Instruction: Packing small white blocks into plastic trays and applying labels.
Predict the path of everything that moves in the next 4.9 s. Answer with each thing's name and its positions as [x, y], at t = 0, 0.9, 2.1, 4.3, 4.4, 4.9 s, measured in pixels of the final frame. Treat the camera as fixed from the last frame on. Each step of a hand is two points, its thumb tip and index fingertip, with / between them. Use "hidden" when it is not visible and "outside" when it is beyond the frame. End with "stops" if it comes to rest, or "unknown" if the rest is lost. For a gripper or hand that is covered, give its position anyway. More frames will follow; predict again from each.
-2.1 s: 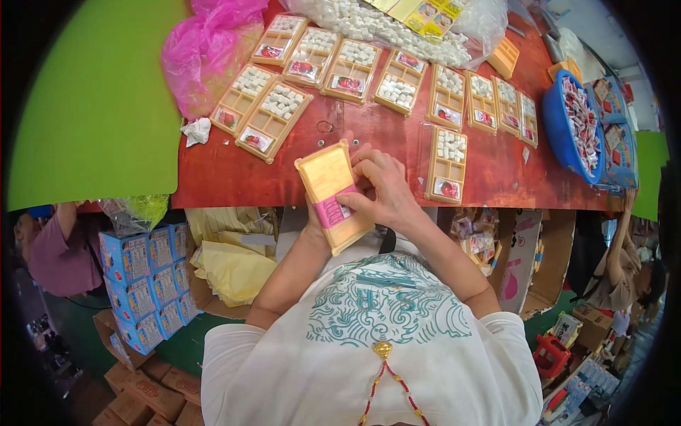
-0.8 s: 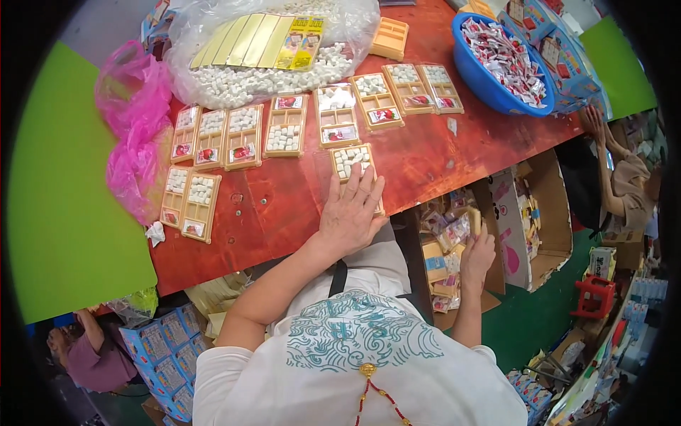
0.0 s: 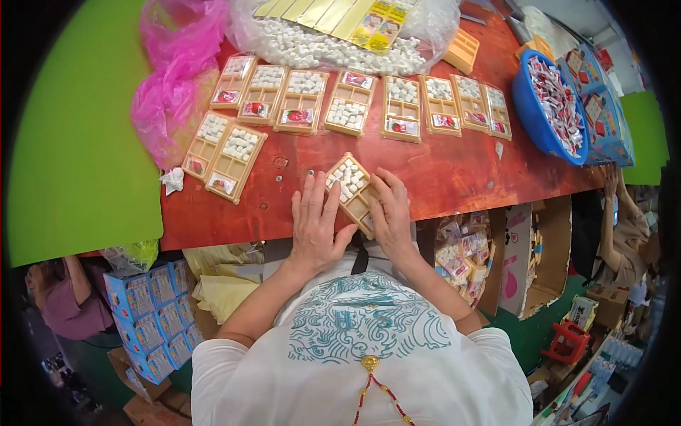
tan tray of white blocks: [356, 194] [347, 190] [331, 189] [331, 189] [331, 189] [339, 188]
clear plastic tray lid: [356, 193] [345, 188] [271, 180] hidden hidden [368, 182]
left hand: [351, 226]/[338, 183] [328, 216]/[321, 186] [259, 188]/[260, 178] unknown
right hand: [372, 201]/[373, 177] [356, 225]/[369, 179] [333, 69]/[329, 57] [337, 161]/[327, 153] [339, 160]/[330, 149] [382, 182]/[380, 149]

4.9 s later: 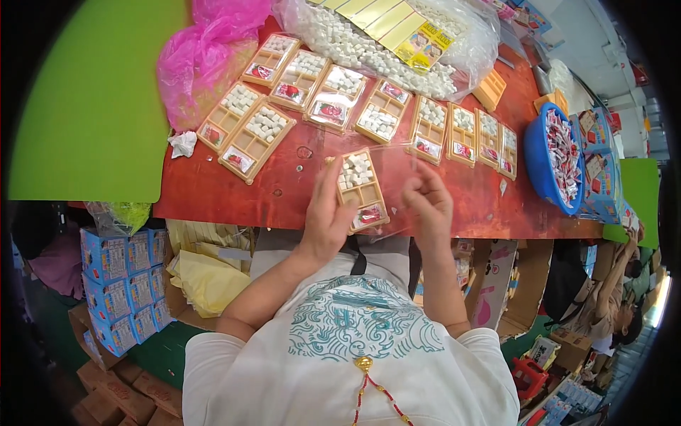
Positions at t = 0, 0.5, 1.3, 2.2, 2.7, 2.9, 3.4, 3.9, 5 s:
tan tray of white blocks: [360, 191] [358, 190] [359, 191] [357, 191] [359, 191] [358, 188] [358, 189] [358, 190] [351, 208]
clear plastic tray lid: [387, 192] [403, 186] [398, 185] [387, 183] [361, 187] [358, 187] [358, 188] [358, 189] [351, 207]
left hand: [354, 198]/[343, 163] [371, 209]/[367, 165] [349, 197]/[352, 169] [364, 203]/[364, 161] [345, 219]/[342, 179] [353, 228]/[354, 192] [357, 235]/[360, 197] [353, 232]/[362, 213] [343, 232]/[347, 198]
right hand: [401, 194]/[405, 162] [419, 182]/[423, 160] [410, 178]/[411, 157] [408, 182]/[410, 161] [377, 178]/[380, 161] [380, 183]/[386, 164] [378, 197]/[384, 192] [370, 192]/[365, 168] [359, 200]/[371, 179]

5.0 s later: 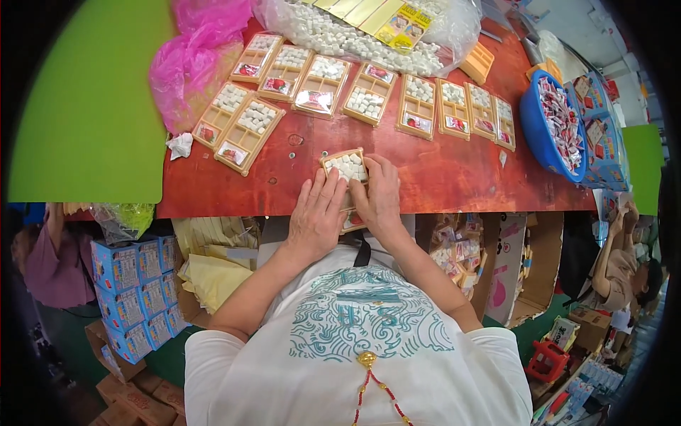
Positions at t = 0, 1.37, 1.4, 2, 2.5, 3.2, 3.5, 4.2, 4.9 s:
tan tray of white blocks: [349, 190] [336, 162] [337, 160] [341, 172] [337, 160] stops
clear plastic tray lid: [349, 189] [336, 161] [337, 159] [341, 171] [337, 160] stops
yellow label backing sheet: [367, 14] [367, 14] [367, 14] [367, 14] [357, 6] [362, 2] stops
left hand: [344, 215]/[343, 180] [347, 196]/[336, 154] [347, 198]/[336, 155] [348, 211]/[343, 167] [335, 185]/[337, 157] [374, 30]/[383, 41] [378, 35]/[385, 41] [384, 33]/[390, 38] [384, 33]/[390, 37]
right hand: [356, 181]/[366, 159] [344, 149]/[346, 131] [344, 149]/[347, 131] [384, 50]/[388, 47] [387, 50]/[387, 41] [396, 42]/[398, 37] [393, 41]/[395, 36] [395, 37]/[396, 41] [395, 36]/[397, 38]

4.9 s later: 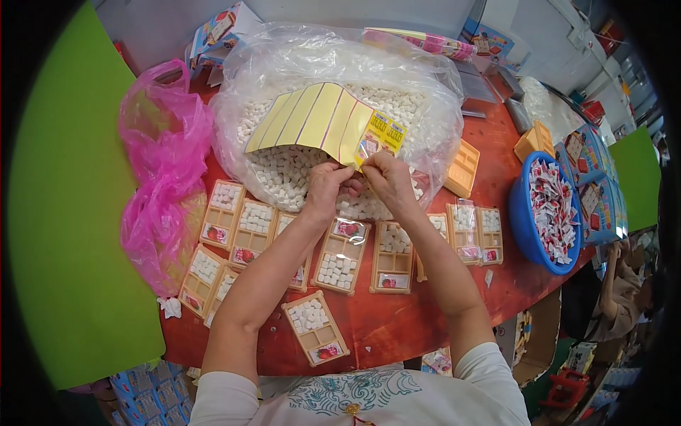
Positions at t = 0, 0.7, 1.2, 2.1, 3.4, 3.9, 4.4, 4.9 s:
yellow label backing sheet: [326, 121] [325, 126] [326, 126] [340, 119] [332, 139] stops
yellow printed label: [371, 136] [371, 139] [372, 140] [424, 126] [327, 338] [299, 339] [300, 394] [306, 365]
left hand: [350, 166]/[359, 167] [352, 169]/[362, 169] [355, 169]/[363, 167] [342, 162]/[350, 161] [327, 302]/[340, 286] [295, 324]/[302, 308] [281, 370]/[288, 357] [287, 361]/[293, 366]
right hand: [364, 167]/[367, 168] [366, 168]/[369, 169] [369, 170]/[371, 170] [452, 129]/[446, 125] [353, 315]/[344, 293] [329, 323]/[332, 314] [340, 379]/[340, 376] [340, 341]/[344, 335]

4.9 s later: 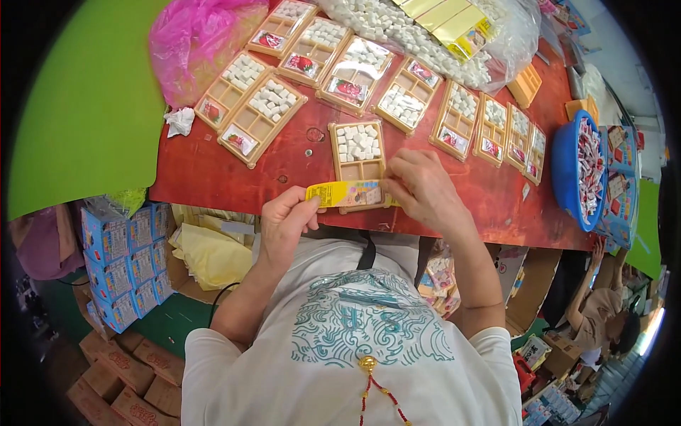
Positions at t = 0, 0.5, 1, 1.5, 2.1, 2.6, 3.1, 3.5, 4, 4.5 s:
tan tray of white blocks: [360, 166] [360, 166] [360, 166] [355, 165] [362, 169] [368, 172] [370, 172] [361, 181] [341, 171] [333, 196]
clear plastic tray lid: [360, 165] [360, 165] [360, 165] [355, 164] [362, 168] [368, 171] [370, 171] [361, 180] [341, 170] hidden
yellow printed label: [352, 194] [357, 178] [352, 177] [356, 175] [367, 180] [364, 185] [369, 195] [364, 201] [350, 194] [343, 229]
left hand: [313, 201]/[318, 210] [317, 189]/[309, 197] [312, 193]/[304, 176] [363, 223]/[365, 175] [366, 228]/[371, 182] [361, 219]/[364, 178] [348, 183]/[346, 147] [348, 186]/[351, 150] [325, 181]/[326, 142] [313, 181]/[340, 158]
right hand: [387, 186]/[393, 181] [381, 164]/[386, 160] [375, 164]/[382, 161] [380, 135]/[379, 122] [371, 140]/[370, 126] [384, 154]/[383, 132] [388, 159]/[394, 135] [380, 164]/[381, 137] [396, 196]/[392, 190] [353, 212]/[354, 206]

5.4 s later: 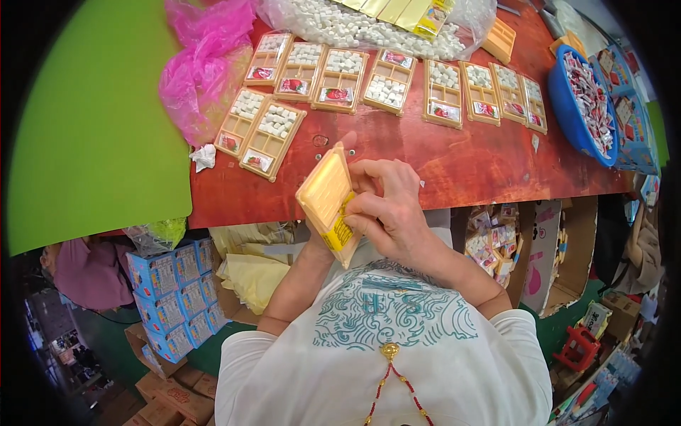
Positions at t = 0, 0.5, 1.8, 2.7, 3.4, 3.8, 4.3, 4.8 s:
tan tray of white blocks: [330, 204] [344, 207] [337, 210] [349, 207] [395, 212] [451, 224] [497, 254] hidden
yellow printed label: [342, 225] [347, 231] [348, 220] [358, 219] [401, 230] [449, 239] [491, 261] hidden
left hand: [298, 173]/[342, 138] [325, 191]/[356, 154] [343, 219]/[350, 197] [333, 200]/[358, 192] [391, 211]/[397, 194] [453, 220]/[457, 211] [447, 219]/[447, 199] [438, 211]/[437, 193]
right hand: [352, 221]/[357, 213] [360, 221]/[364, 211] [361, 216]/[353, 196] [358, 213]/[358, 193] [401, 226]/[405, 211] [446, 237]/[451, 215] [488, 261]/[496, 260] [485, 257]/[490, 252]

